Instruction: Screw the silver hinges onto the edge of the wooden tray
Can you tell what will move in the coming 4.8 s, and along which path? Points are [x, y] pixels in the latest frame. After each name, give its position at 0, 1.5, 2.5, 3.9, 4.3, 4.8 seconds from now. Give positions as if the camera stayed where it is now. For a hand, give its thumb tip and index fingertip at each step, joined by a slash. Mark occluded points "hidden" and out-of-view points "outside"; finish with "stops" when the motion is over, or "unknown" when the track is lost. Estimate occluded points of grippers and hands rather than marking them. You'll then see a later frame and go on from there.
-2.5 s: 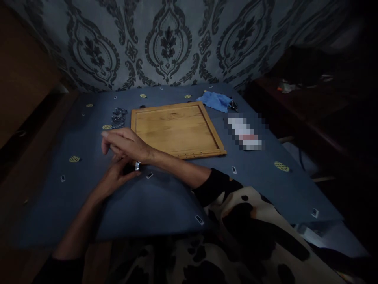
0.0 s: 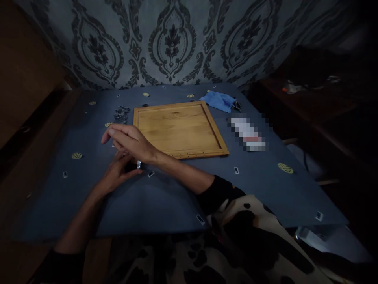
yellow and black screwdriver: hidden [145, 146] [170, 145] stops
silver hinge: hidden hidden hidden hidden [116, 121] [149, 142]
left hand: [142, 168]/[140, 159] [142, 168]/[141, 158] [119, 159]/[120, 152] [117, 127]/[118, 128] [117, 125]/[115, 125] [148, 145]/[146, 140]
right hand: [105, 128]/[104, 142] [116, 105]/[120, 127] [178, 130]/[178, 136] [173, 147]/[171, 147] [172, 147]/[171, 147] [170, 148]/[166, 141]

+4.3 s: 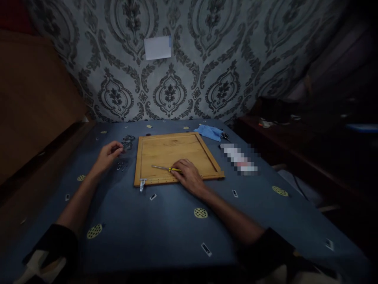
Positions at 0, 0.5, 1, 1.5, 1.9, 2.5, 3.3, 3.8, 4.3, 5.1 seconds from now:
silver hinge: [125, 145] [153, 164] [156, 175] [156, 181] [156, 183] [154, 183] [153, 184] stops
left hand: [126, 149]/[123, 149] [152, 166]/[150, 163] [156, 174]/[153, 168] [158, 179]/[154, 175] [152, 185]/[153, 174] [155, 192]/[151, 181] [156, 190]/[152, 183] [154, 191]/[153, 183] [153, 191]/[152, 183] [153, 192]/[151, 182]
right hand: [172, 170]/[171, 170] [171, 171]/[167, 164] [160, 184]/[157, 181] [153, 190]/[157, 193] [151, 190]/[157, 193] [150, 189]/[154, 193] [151, 189]/[152, 195] [160, 186]/[154, 184] [161, 192]/[152, 187] [163, 192]/[152, 187]

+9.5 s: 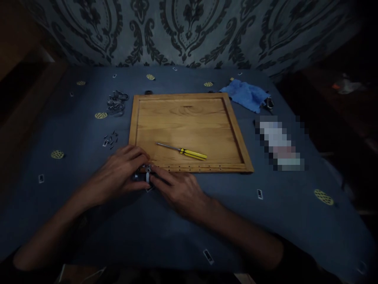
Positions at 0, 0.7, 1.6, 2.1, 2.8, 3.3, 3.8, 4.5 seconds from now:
left hand: [151, 182]/[147, 168] [154, 183]/[148, 169] [151, 179]/[149, 164] [89, 123]/[93, 118] [109, 131]/[113, 131] [110, 132]/[112, 132] [112, 134]/[114, 134] [118, 141]/[118, 143]

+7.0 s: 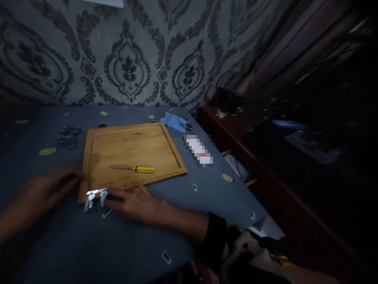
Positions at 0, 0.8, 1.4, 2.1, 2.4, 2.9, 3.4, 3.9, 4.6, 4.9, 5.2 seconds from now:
left hand: [79, 179]/[83, 178] [102, 182]/[105, 181] [105, 184]/[104, 186] [107, 185]/[105, 188] [108, 185]/[107, 187] [107, 183]/[107, 184] [104, 204]/[104, 177] [107, 202]/[105, 174] [106, 203]/[104, 171] stops
right hand: [119, 202]/[105, 202] [122, 201]/[103, 201] [121, 201]/[105, 202] [121, 201]/[104, 202] [121, 201]/[104, 202] [121, 201]/[103, 202] [121, 202]/[106, 202] [118, 202]/[106, 202] [117, 194]/[101, 192] [116, 189]/[99, 186] [116, 189]/[101, 187]

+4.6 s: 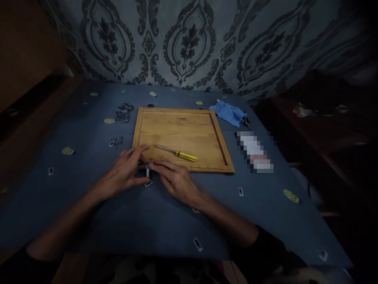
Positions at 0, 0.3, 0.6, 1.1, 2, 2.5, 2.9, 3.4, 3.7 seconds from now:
yellow and black screwdriver: [177, 153] [177, 153] [177, 153] [178, 153] [161, 136] [154, 142] [153, 144] [153, 146] [152, 147]
right hand: [159, 172]/[146, 166] [157, 168]/[143, 161] [157, 168]/[145, 162] [183, 156]/[178, 151] [152, 127]/[163, 133] [149, 135]/[155, 139] [148, 136]/[155, 141] [144, 138]/[155, 143] [142, 141]/[151, 138]

